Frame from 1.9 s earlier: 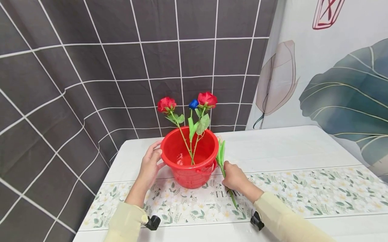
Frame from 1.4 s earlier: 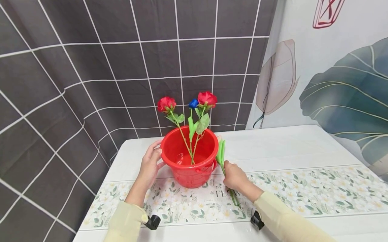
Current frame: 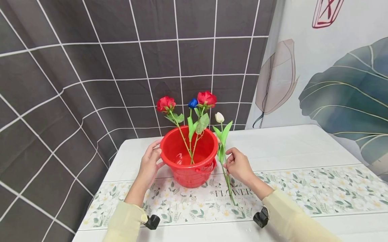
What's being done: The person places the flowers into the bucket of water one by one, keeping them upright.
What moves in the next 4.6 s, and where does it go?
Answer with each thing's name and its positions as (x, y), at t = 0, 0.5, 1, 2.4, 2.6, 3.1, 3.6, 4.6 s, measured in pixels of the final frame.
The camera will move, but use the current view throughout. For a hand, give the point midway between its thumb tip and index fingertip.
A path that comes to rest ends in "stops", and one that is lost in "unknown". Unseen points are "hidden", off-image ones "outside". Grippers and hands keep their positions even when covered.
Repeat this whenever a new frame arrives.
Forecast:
white tulip: (224, 151) (227, 141) (229, 132) (227, 114) (223, 111) (221, 108) (217, 108) (195, 135)
right hand: (229, 160) (230, 153) (230, 145) (224, 128) (222, 125) (218, 121) (214, 123) (202, 144)

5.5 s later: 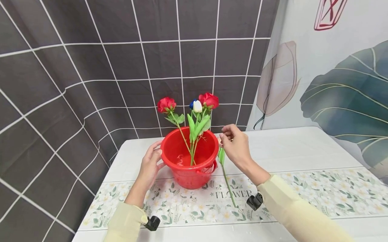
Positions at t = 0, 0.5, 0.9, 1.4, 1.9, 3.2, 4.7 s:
pale pink tulip: (224, 170) (224, 170) (224, 170) (224, 170) (224, 170) (226, 168) (228, 152)
right hand: (224, 134) (230, 142) (229, 155) (228, 162) (227, 170) (229, 174) (230, 158)

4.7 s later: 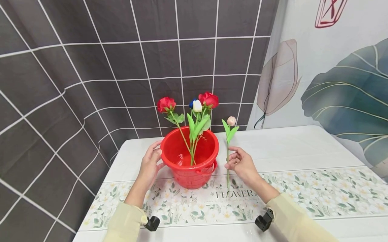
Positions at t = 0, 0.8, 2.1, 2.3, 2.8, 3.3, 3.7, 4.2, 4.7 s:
pale pink tulip: (228, 152) (230, 140) (226, 115) (225, 113) (220, 105) (217, 104) (213, 109) (209, 114) (200, 127)
right hand: (230, 158) (231, 147) (226, 127) (224, 124) (218, 117) (215, 117) (212, 122) (208, 127) (202, 143)

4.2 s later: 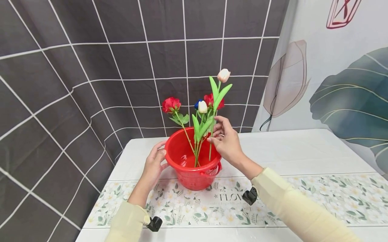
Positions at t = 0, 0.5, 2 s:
pale pink tulip: (214, 115) (205, 128) (207, 140)
right hand: (213, 129) (206, 144) (229, 131)

